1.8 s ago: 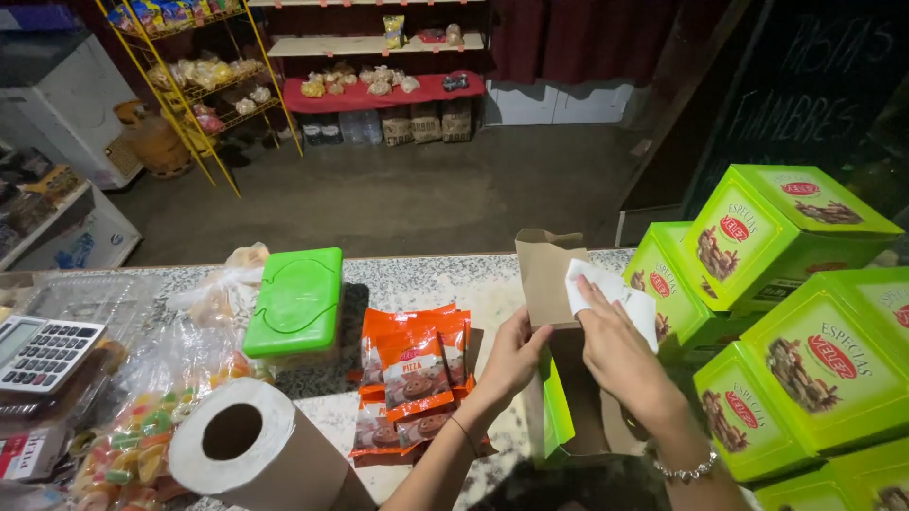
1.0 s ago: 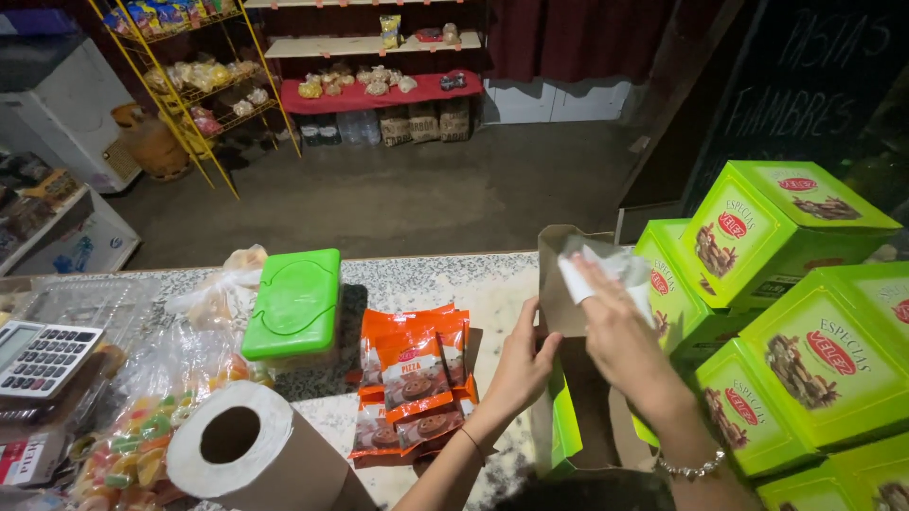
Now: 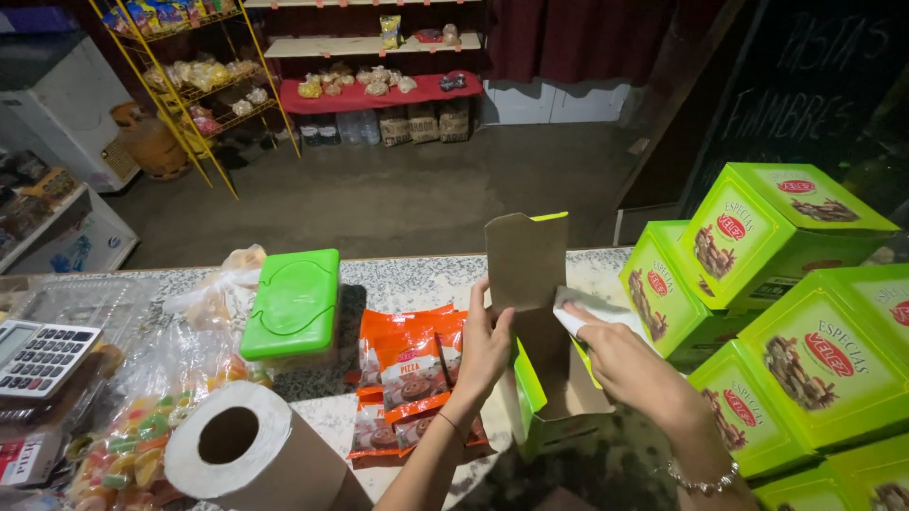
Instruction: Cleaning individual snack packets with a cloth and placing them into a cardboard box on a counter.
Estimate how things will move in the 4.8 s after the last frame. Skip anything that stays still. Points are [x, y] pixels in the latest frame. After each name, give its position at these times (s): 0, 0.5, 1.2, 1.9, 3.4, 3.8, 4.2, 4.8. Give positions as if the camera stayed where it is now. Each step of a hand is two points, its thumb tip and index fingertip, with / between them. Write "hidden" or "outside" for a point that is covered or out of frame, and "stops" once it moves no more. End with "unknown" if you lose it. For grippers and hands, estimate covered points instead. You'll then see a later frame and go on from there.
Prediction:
white cleaning cloth: [596, 315] [609, 389] [567, 366] [621, 354] [569, 380] hidden hidden hidden
open green cardboard box: [551, 362] [559, 374] [547, 365] [564, 378] [567, 375] [567, 374] [573, 375] [569, 382]
left hand: [509, 314]/[502, 275] [515, 318]/[514, 284] [499, 301]/[495, 335] [541, 312]/[513, 291] [534, 322]/[529, 301] [541, 322]/[534, 303] stops
right hand: [606, 343]/[574, 343] [649, 405]/[658, 424] [564, 418]/[520, 384] [641, 402]/[612, 353] [582, 426]/[573, 428] [556, 444]/[561, 444] [556, 390]/[555, 404] [571, 376]/[558, 385]

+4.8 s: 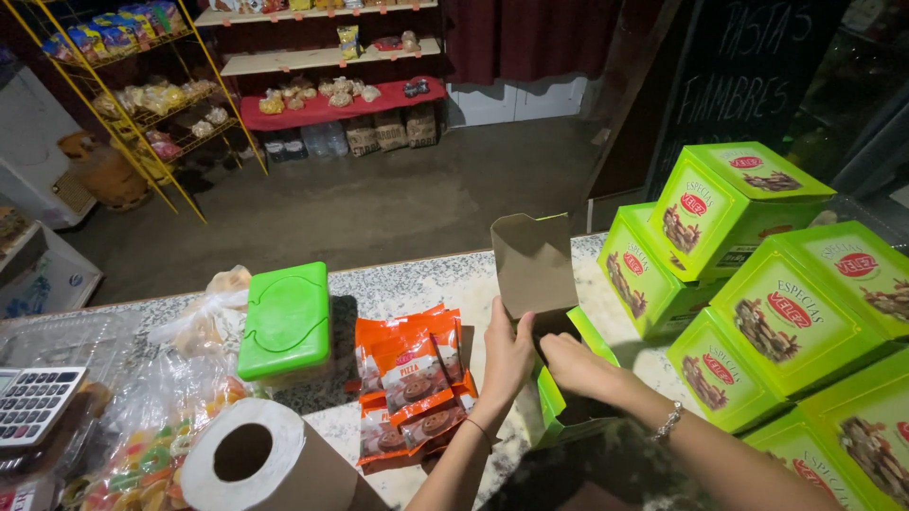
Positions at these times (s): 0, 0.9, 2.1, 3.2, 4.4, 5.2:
white cleaning cloth: hidden [572, 323] [635, 261] [507, 318] [460, 310] [478, 294]
orange pizza packet: [412, 372] [412, 372] [419, 365] [462, 289] [451, 279] [447, 281]
left hand: [531, 313]/[524, 293] [518, 309]/[526, 314] [422, 335]/[397, 332] [457, 278]/[464, 280] [391, 273]/[497, 271] [397, 269]/[477, 262]
right hand: [562, 360]/[551, 370] [617, 359]/[571, 333] [646, 244]/[665, 222] [522, 300]/[522, 278] [512, 346]/[465, 313] [542, 327]/[489, 290]

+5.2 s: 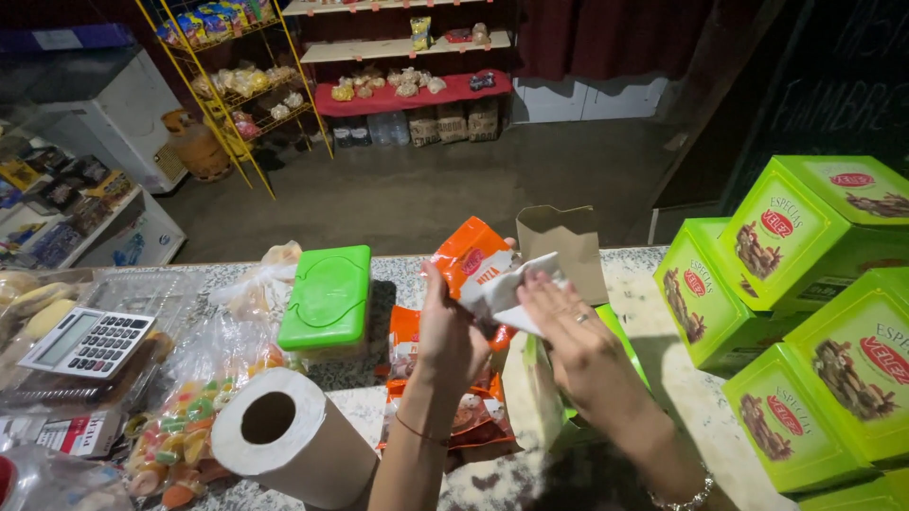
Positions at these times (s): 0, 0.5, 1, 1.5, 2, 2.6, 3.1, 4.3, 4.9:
white cleaning cloth: [511, 294] [522, 269] [509, 280] [515, 276] [527, 281] [510, 284] [535, 260] [544, 294] [507, 312]
orange pizza packet: [479, 277] [527, 315] [556, 279] [555, 278] [533, 270] [489, 271] [540, 284] [509, 269] [478, 260]
left hand: [431, 259]/[515, 261] [485, 279]/[576, 287] [486, 278]/[568, 271] [494, 277]/[573, 278] [485, 277]/[539, 258] [443, 263]/[496, 231] [527, 283]/[507, 235] [493, 273]/[531, 275] [442, 260]/[500, 241]
right hand: [577, 337]/[523, 292] [553, 325]/[529, 270] [538, 336]/[517, 287] [546, 332]/[520, 286] [534, 336]/[523, 288] [526, 335]/[518, 285] [554, 325]/[539, 303] [575, 319]/[550, 284] [529, 326]/[511, 302]

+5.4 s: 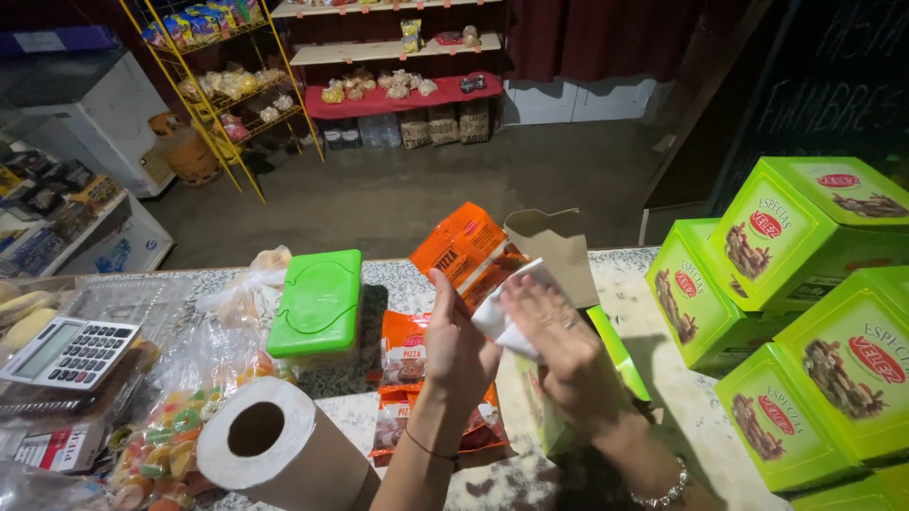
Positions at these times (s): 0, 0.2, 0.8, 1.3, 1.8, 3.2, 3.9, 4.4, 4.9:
white cleaning cloth: [506, 309] [526, 289] [531, 287] [529, 289] [530, 288] [476, 335] [544, 289] [632, 271] [670, 263]
orange pizza packet: [470, 264] [483, 268] [574, 272] [566, 268] [508, 284] [476, 269] [526, 293] [565, 291] [599, 289]
left hand: [438, 267]/[494, 247] [458, 268]/[517, 247] [523, 303]/[564, 281] [511, 294]/[556, 269] [528, 296]/[556, 315] [430, 269]/[491, 255] [486, 308]/[560, 263] [536, 300]/[512, 237] [538, 301]/[516, 262]
right hand: [540, 326]/[511, 297] [573, 339]/[534, 276] [548, 332]/[528, 280] [542, 338]/[525, 280] [562, 327]/[534, 273] [538, 367]/[481, 318] [518, 342]/[547, 257] [582, 283]/[594, 306] [619, 282]/[640, 285]

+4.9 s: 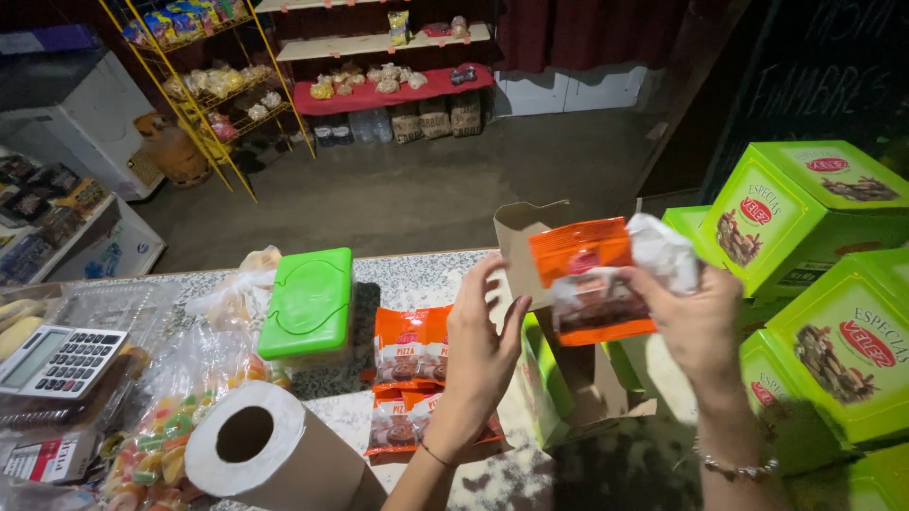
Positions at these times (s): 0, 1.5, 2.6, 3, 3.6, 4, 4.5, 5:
white cleaning cloth: [662, 253] [596, 316] [519, 287] [497, 292] [500, 293] [532, 271] [487, 313] [514, 289]
orange pizza packet: [591, 281] [581, 377] stops
orange pizza packet: [402, 345] [401, 344] [493, 293] [505, 277] [515, 275] [512, 308] [496, 276] [486, 282]
left hand: [529, 295]/[506, 256] [440, 340]/[429, 328] [477, 274]/[483, 269] [458, 279]/[510, 264] [457, 278]/[504, 242] [490, 285]/[552, 303] [434, 275]/[483, 235] [479, 273]/[506, 296]
right hand: [611, 274]/[632, 276] [618, 325]/[601, 304] [580, 332]/[534, 269] [514, 359]/[492, 289] [543, 360]/[499, 287] [546, 330]/[535, 258] [511, 365]/[482, 308] [541, 334]/[519, 270]

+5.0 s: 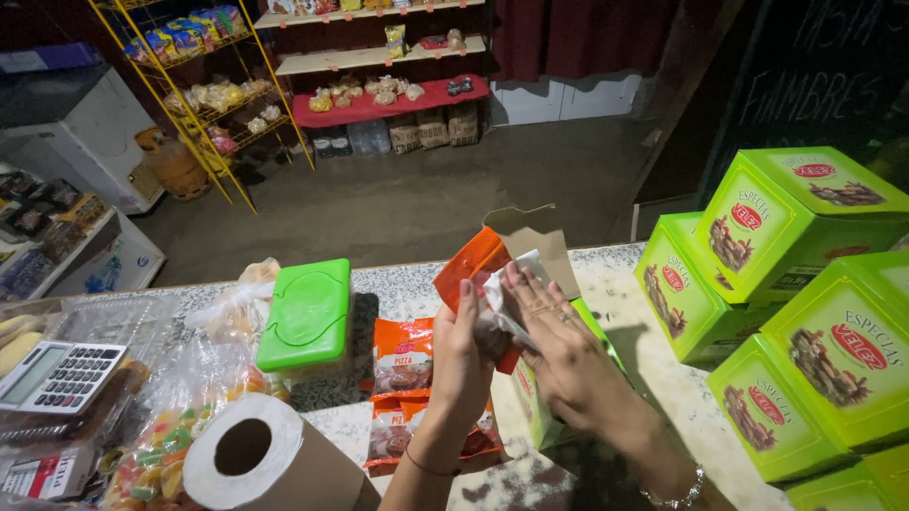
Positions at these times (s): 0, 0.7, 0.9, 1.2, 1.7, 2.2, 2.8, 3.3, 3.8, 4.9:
white cleaning cloth: [508, 298] [464, 341] [481, 327] [501, 303] [459, 352] [457, 354] [469, 338] [500, 300] [505, 296] [568, 303]
orange pizza packet: [480, 291] [431, 282] [426, 282] [435, 285] [418, 281] [422, 280] [439, 277] [538, 286] [491, 279] [501, 297]
left hand: [473, 283]/[500, 305] [385, 275]/[415, 232] [384, 275]/[413, 233] [390, 278]/[421, 235] [364, 280]/[404, 237] [368, 283]/[414, 249] [396, 281]/[473, 264] [464, 299]/[537, 263] [455, 293]/[523, 268] [506, 296]/[509, 292]
right hand: [536, 342]/[513, 278] [496, 389]/[447, 341] [518, 365]/[471, 317] [525, 344]/[501, 294] [493, 395]/[446, 346] [476, 405]/[444, 347] [512, 381]/[462, 332] [502, 373]/[498, 296] [512, 348]/[512, 275] [531, 316]/[540, 299]

